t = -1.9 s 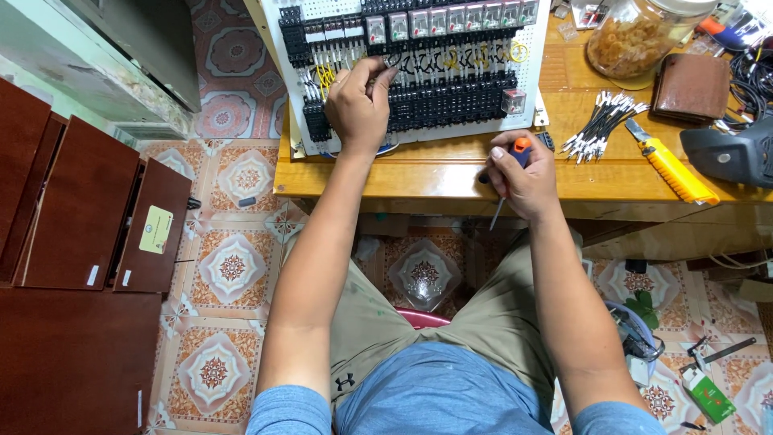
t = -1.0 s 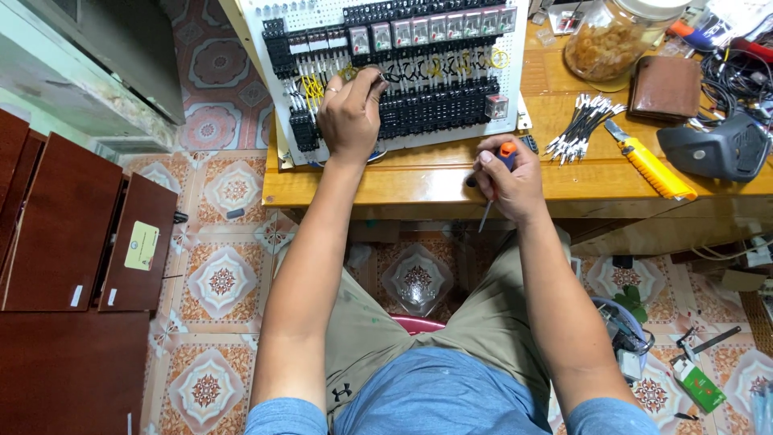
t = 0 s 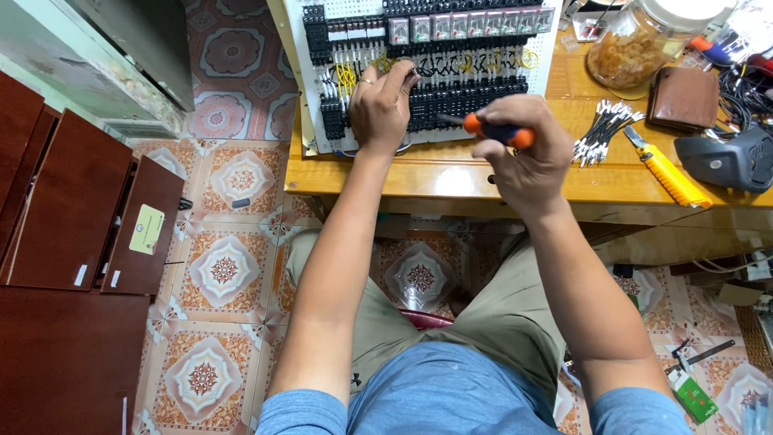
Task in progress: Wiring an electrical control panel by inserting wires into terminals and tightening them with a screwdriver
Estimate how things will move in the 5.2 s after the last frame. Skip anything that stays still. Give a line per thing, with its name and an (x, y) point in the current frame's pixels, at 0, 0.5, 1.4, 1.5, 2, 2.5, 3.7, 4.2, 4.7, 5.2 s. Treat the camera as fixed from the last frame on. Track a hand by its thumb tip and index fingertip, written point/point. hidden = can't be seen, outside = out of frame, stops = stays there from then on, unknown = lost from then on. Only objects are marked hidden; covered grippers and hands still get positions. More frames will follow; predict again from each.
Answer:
orange and blue screwdriver: (476, 123) (432, 105) (427, 105) (430, 102) (429, 107) stops
right hand: (476, 156)/(492, 120) (423, 135)/(436, 111) (420, 119)/(416, 108) (434, 123)/(419, 107) (405, 122)/(421, 115) (435, 121)/(417, 109) (404, 125)/(421, 120) (428, 121)/(419, 111) (423, 116)/(421, 113) (409, 123)/(421, 120)

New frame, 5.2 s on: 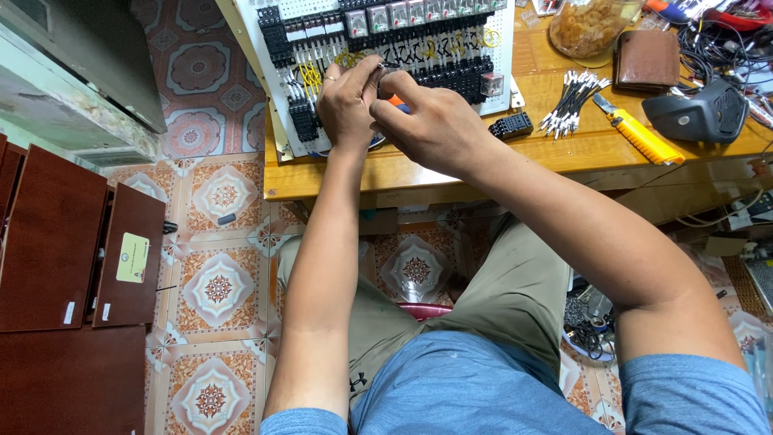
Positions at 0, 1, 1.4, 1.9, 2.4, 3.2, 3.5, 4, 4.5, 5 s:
orange and blue screwdriver: (394, 100) (397, 97) (387, 97) hidden hidden (394, 95) (449, 107) (473, 133) stops
short black jumper wire: (382, 66) (372, 64) (371, 64) (372, 65) (371, 65) (370, 62) (368, 62) (373, 61) (371, 57) (366, 64)
left hand: (378, 69)/(380, 64) (377, 65)/(373, 58) (377, 65)/(374, 64) (373, 66)/(371, 58) (374, 67)/(370, 58) (377, 68)/(369, 61) (382, 68)/(369, 62) (397, 63)/(375, 61) (372, 57)/(361, 57) (362, 67)/(365, 63)
right hand: (377, 118)/(388, 112) (402, 111)/(383, 101) (397, 111)/(381, 98) (376, 114)/(386, 76) (404, 110)/(384, 80) (394, 95)/(411, 99) (472, 103)/(481, 99) (499, 123)/(502, 127) stops

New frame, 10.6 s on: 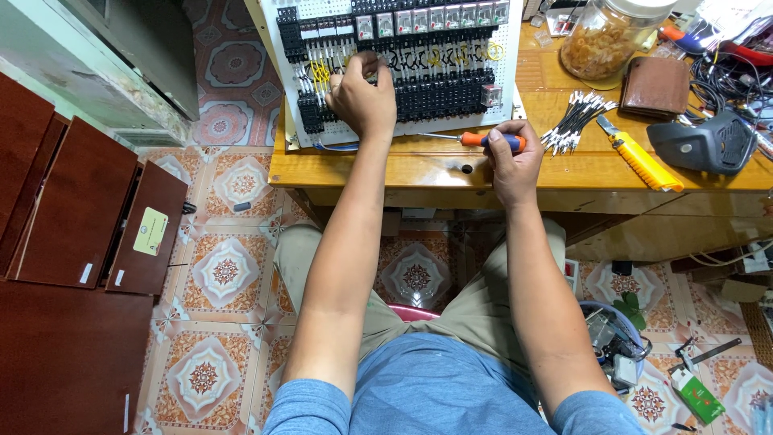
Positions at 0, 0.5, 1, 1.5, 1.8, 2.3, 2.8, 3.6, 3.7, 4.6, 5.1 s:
orange and blue screwdriver: (469, 138) (470, 139) (468, 140) (472, 135) (463, 117) (401, 45) (391, 44) hidden hidden hidden hidden
left hand: (381, 61)/(374, 57) (380, 63)/(376, 59) (384, 67)/(379, 62) (382, 65)/(376, 59) (381, 64)/(375, 59) (381, 66)/(379, 62) (380, 57)/(385, 65) (380, 61)/(385, 67) (382, 63)/(381, 73) (378, 56)/(383, 65) (380, 55)/(381, 57)
right hand: (493, 131)/(498, 135) (493, 132)/(498, 136) (492, 131)/(497, 134) (496, 127)/(502, 132) (485, 110)/(493, 112) (403, 45)/(421, 35) (390, 45)/(400, 37) (375, 68)/(375, 35) (371, 49)/(382, 36) (374, 49)/(389, 38) (373, 50)/(394, 41)

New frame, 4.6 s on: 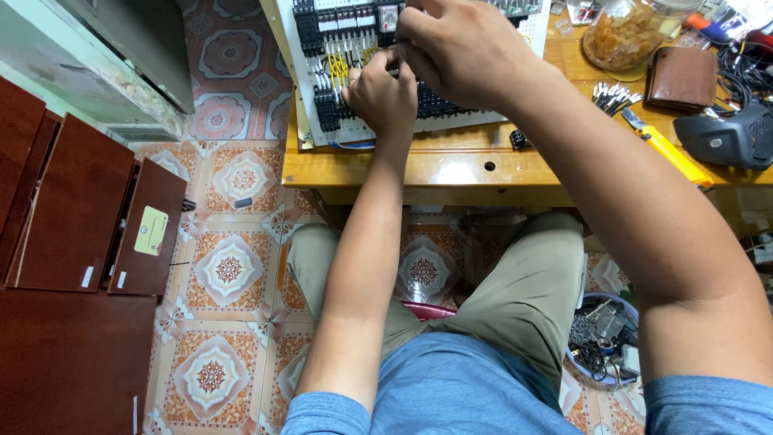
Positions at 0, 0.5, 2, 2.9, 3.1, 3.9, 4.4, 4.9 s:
orange and blue screwdriver: hidden hidden hidden (409, 41) (432, 52) (507, 89) (483, 150) (486, 152)
left hand: (399, 52)/(401, 61) (401, 51)/(400, 53) (401, 54)/(394, 58) (395, 54)/(392, 59) (394, 58)/(391, 64) (391, 60)/(390, 59) (396, 63)/(387, 53) (401, 58)/(395, 54)
right hand: (403, 47)/(419, 36) (401, 49)/(424, 38) (415, 64)/(412, 49) (408, 46)/(400, 38) (402, 44)/(401, 45) (543, 75)/(544, 90) (510, 135)/(514, 143) (512, 138)/(514, 146)

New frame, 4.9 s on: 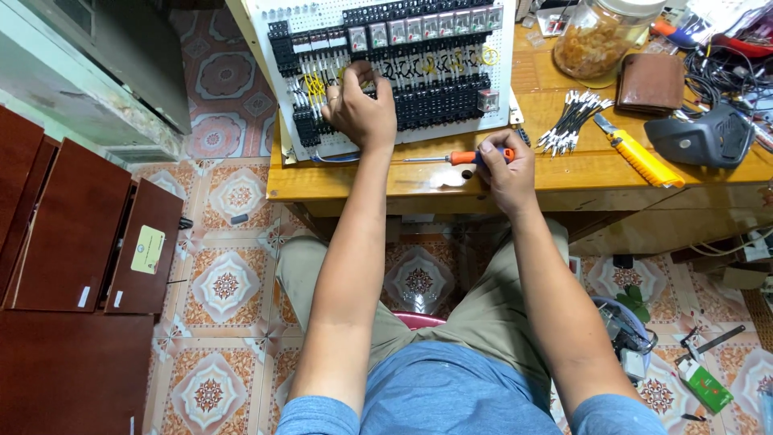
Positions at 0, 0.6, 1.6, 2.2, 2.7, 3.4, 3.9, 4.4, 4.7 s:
orange and blue screwdriver: (459, 157) (459, 157) (498, 120) (610, 92) (593, 89) (473, 213) (480, 188) (463, 210) (487, 194)
short black jumper wire: (373, 75) (372, 76) (373, 76) (377, 74) (388, 70) stops
short black jumper wire: hidden hidden hidden hidden hidden hidden (446, 212) (429, 202) (444, 215)
left hand: (374, 72)/(368, 68) (375, 73)/(364, 72) (374, 73)/(371, 71) (378, 76)/(379, 74) (399, 183)/(398, 181) (436, 217)/(456, 213) (439, 233)/(443, 232) (438, 214)/(438, 200) (446, 221)/(444, 215)
right hand: (483, 143)/(486, 150) (483, 143)/(485, 150) (531, 129)/(513, 121) (583, 102)/(603, 117) (574, 105)/(592, 108) (471, 227)/(487, 221) (476, 198)/(471, 194) (437, 220)/(435, 218) (451, 209)/(448, 201)

